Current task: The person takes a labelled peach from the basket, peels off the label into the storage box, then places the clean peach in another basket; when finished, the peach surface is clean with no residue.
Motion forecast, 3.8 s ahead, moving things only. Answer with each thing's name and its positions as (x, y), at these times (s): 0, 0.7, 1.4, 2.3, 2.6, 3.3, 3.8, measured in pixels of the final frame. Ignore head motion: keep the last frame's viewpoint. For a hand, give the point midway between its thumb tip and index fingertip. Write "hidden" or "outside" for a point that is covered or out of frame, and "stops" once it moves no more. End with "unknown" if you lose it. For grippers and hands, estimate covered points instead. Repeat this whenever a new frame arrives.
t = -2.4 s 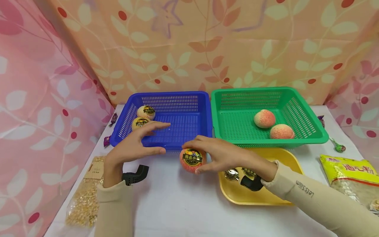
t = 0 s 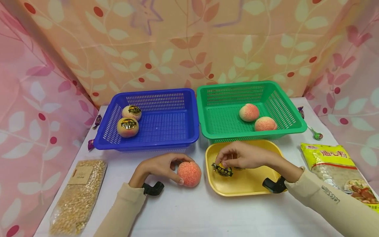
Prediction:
pink-red peach: (189, 174) (189, 174) (188, 177) (232, 97) (236, 91) (236, 96) (234, 107)
black and gold label: (223, 170) (232, 182) stops
left hand: (188, 175) (187, 175) (187, 177) (231, 95) (237, 90) (236, 94) (234, 100)
right hand: (219, 167) (230, 181) (237, 174) (286, 115) stops

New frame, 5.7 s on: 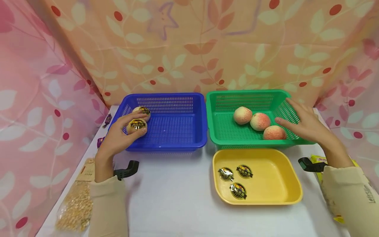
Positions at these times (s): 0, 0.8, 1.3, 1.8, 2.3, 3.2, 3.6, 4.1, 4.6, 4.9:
left hand: (146, 123) (124, 129) (122, 133) (121, 132) unknown
right hand: (283, 108) (200, 100) (165, 106) (151, 110) (150, 113) (135, 127) stops

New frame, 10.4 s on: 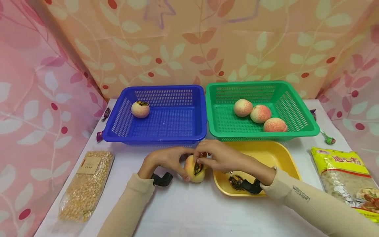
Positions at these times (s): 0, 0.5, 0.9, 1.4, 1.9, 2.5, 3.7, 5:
yellow peach: (195, 169) (195, 169) (196, 168) (196, 168) (194, 173) (211, 141) (249, 116) (255, 126)
black and gold label: (198, 167) (236, 158) (256, 174) (257, 178) (259, 183) stops
left hand: (195, 172) (195, 170) (195, 170) (196, 170) (193, 175) (209, 142) (248, 115) (242, 111)
right hand: (196, 163) (233, 155) (251, 170) (257, 178) (262, 179) (289, 123) (300, 118) (300, 118)

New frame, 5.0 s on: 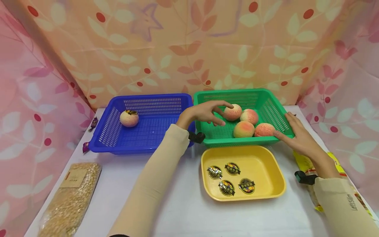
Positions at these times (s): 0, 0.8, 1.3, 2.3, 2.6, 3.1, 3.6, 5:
left hand: (229, 116) (172, 117) (124, 122) (105, 133) (105, 134) unknown

